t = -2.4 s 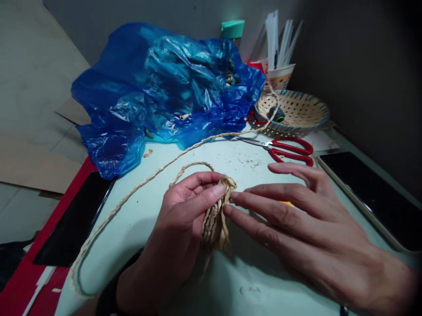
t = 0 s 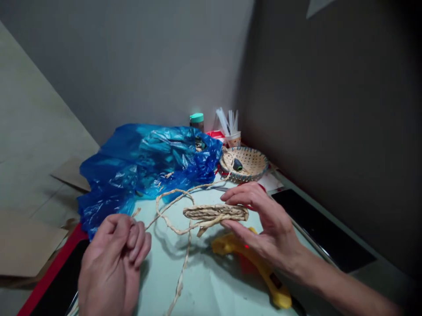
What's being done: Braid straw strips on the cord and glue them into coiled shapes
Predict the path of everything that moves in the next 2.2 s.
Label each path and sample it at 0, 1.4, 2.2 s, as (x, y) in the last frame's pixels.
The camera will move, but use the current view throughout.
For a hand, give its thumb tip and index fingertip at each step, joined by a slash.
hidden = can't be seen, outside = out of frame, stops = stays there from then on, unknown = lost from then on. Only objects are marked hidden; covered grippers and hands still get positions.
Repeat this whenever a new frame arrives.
coiled braided straw piece with trailing cord: (216, 214) (195, 234) (196, 235)
left hand: (143, 214)/(130, 238) (204, 238)/(204, 233) (207, 243)/(205, 239)
right hand: (225, 221)/(227, 208) (214, 243)/(214, 228) (219, 251)/(213, 250)

